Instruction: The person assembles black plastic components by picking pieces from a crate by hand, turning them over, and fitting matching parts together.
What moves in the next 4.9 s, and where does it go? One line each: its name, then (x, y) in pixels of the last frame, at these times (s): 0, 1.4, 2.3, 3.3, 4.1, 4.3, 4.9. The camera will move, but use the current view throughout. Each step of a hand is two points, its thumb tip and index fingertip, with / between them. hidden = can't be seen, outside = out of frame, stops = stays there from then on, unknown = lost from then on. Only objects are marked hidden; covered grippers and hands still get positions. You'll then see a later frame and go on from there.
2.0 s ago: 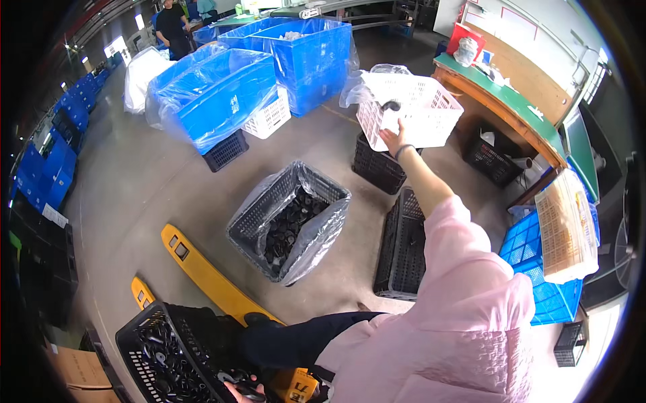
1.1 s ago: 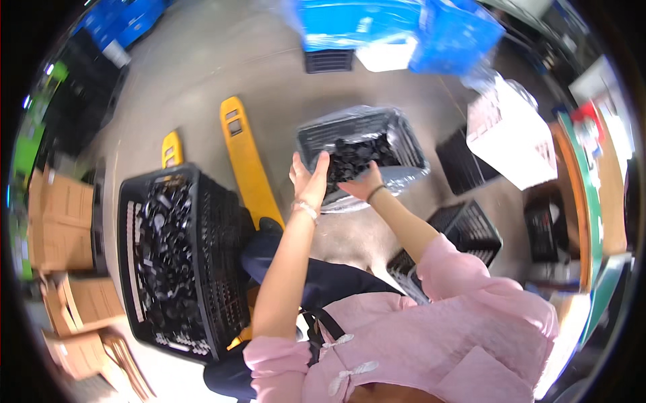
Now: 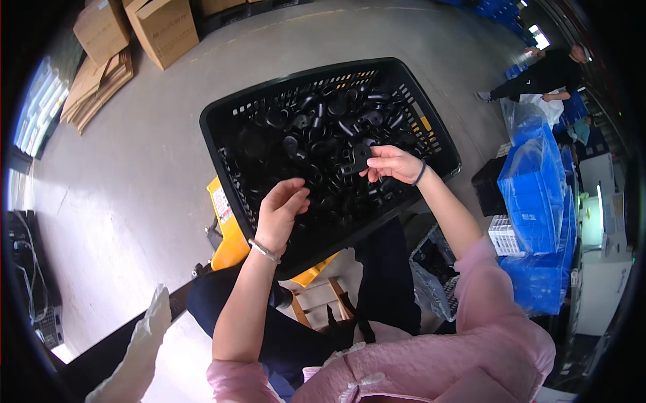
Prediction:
black plastic caster part: (357, 159) (296, 191) (303, 186) (302, 196) (295, 199) (296, 201) (278, 200)
black plastic caster part: hidden (333, 163) (318, 179) (310, 188) (298, 193) (298, 194) (281, 197)
left hand: (303, 192)/(305, 181) (261, 175)/(301, 167) (276, 171)/(311, 162) (286, 176)/(316, 174) (271, 174)/(303, 175) (281, 177)/(292, 165) (260, 176)/(269, 180)
right hand: (371, 162)/(362, 162) (348, 169)/(327, 148) (315, 202)/(324, 153) (324, 213)/(319, 168) (327, 211)/(320, 182) (326, 209)/(327, 191) (354, 158)/(332, 168)

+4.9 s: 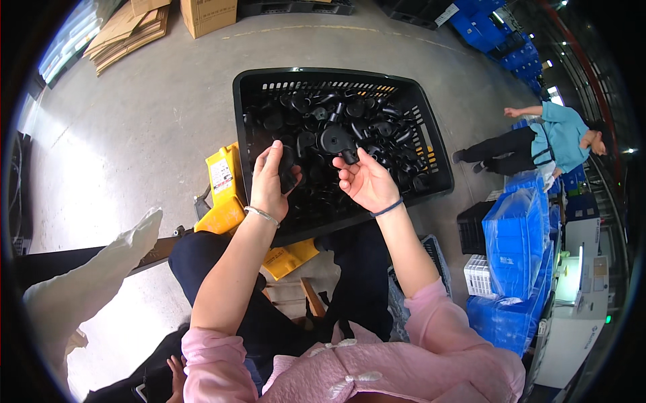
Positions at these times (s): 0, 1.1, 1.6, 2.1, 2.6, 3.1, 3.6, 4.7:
black plastic caster part: (286, 169) (294, 166) (279, 160) (284, 167) (295, 172) (308, 177) (304, 193) (292, 191)
black plastic caster part: (338, 141) (303, 162) (285, 157) (291, 167) (301, 173) hidden hidden hidden
black plastic caster part: hidden hidden (321, 164) (339, 159) (340, 152) (323, 154) (300, 168) (307, 156)
left hand: (277, 141)/(282, 150) (286, 139)/(301, 135) (267, 132)/(278, 128) (277, 139)/(281, 138) (295, 145)/(295, 150) (301, 150)/(305, 153) (317, 178)/(306, 180) (292, 165)/(295, 169)
right hand: (364, 149)/(343, 153) (314, 174)/(314, 158) (317, 177)/(312, 170) (365, 151)/(346, 140) (369, 147)/(350, 132) (337, 169)/(330, 144) (305, 163)/(298, 155) (321, 150)/(311, 142)

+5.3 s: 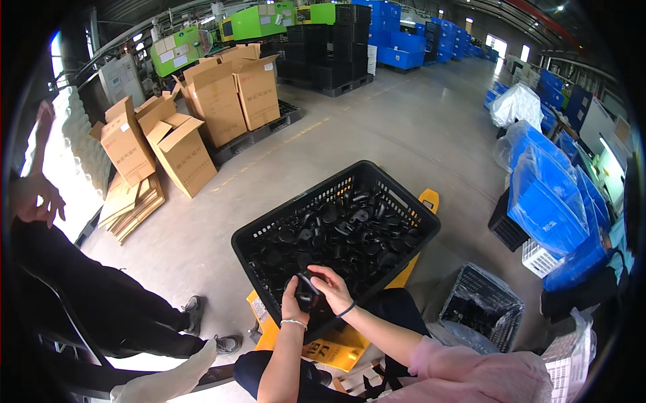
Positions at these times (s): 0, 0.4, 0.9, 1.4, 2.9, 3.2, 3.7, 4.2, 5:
black plastic caster part: (308, 283) (311, 271) (322, 274) (329, 268) stops
left hand: (293, 278)/(299, 278) (301, 276)/(305, 273) (308, 276)/(312, 272) (310, 278)/(310, 278) (306, 282)/(297, 281) (305, 282)/(300, 282) (305, 281)/(298, 281) (304, 283)/(297, 283) (301, 283)/(293, 279)
right hand: (311, 282)/(310, 267) (314, 284)/(312, 263) (325, 280)/(321, 261) (333, 266)/(327, 256) (334, 267)/(326, 256) (334, 268)/(326, 256) (334, 268)/(327, 256) (334, 268)/(328, 257) (338, 261)/(326, 262)

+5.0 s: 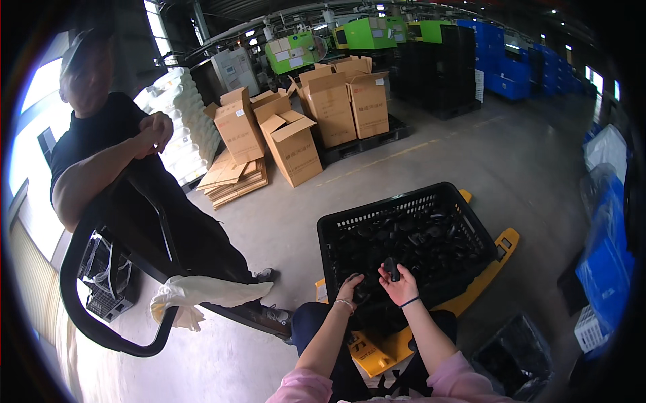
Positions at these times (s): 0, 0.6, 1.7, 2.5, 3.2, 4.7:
black plastic caster part: (361, 292) (365, 293) (366, 292) (369, 292) (367, 292) (363, 273)
right hand: (400, 265)/(390, 263) (404, 263)/(391, 263) (409, 260)/(394, 262) stops

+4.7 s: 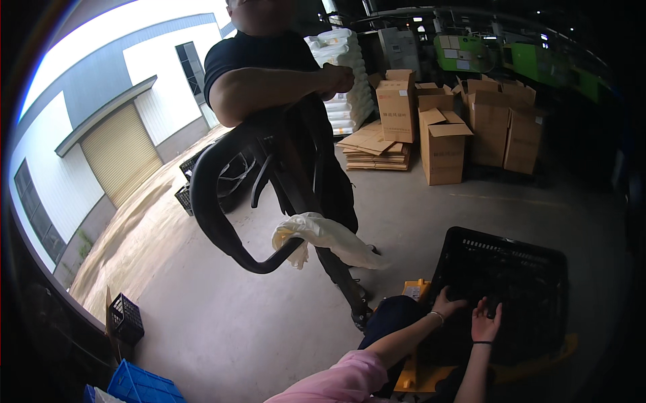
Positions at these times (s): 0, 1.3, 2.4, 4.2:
black plastic caster part: (491, 305) hidden (488, 307) (475, 301)

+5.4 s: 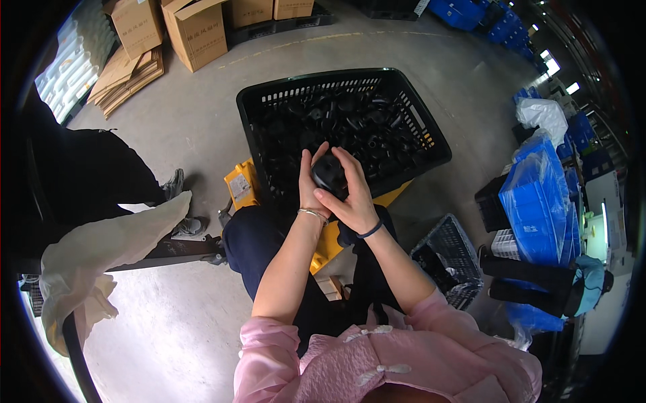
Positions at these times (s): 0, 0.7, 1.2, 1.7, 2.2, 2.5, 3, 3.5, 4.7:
black plastic caster part: (323, 175) (330, 156) (341, 163) (366, 171) (426, 226) (433, 266) hidden hidden hidden
black plastic caster part: hidden (344, 170) (355, 165) (380, 175) (431, 232) (437, 273) hidden hidden hidden
black plastic caster part: hidden (358, 171) (368, 169) (392, 179) (437, 237) (441, 279) hidden hidden hidden
black plastic caster part: (330, 173) (373, 166) (384, 163) (406, 176) (445, 238) (447, 281) hidden hidden hidden
left hand: (305, 152)/(330, 143) (333, 169)/(324, 139) (348, 178)/(333, 141) (355, 190)/(359, 157) (404, 229)/(415, 206) (396, 225)/(407, 202) (314, 179)/(311, 158) (315, 195)/(312, 186) (313, 185)/(313, 181)
right hand: (318, 193)/(337, 151) (385, 154)/(364, 141) (399, 153)/(374, 133) (421, 166)/(401, 147) (455, 236)/(448, 217) (457, 281)/(452, 264) (432, 331)/(419, 332) (404, 293)/(399, 292) (425, 255)/(425, 247)

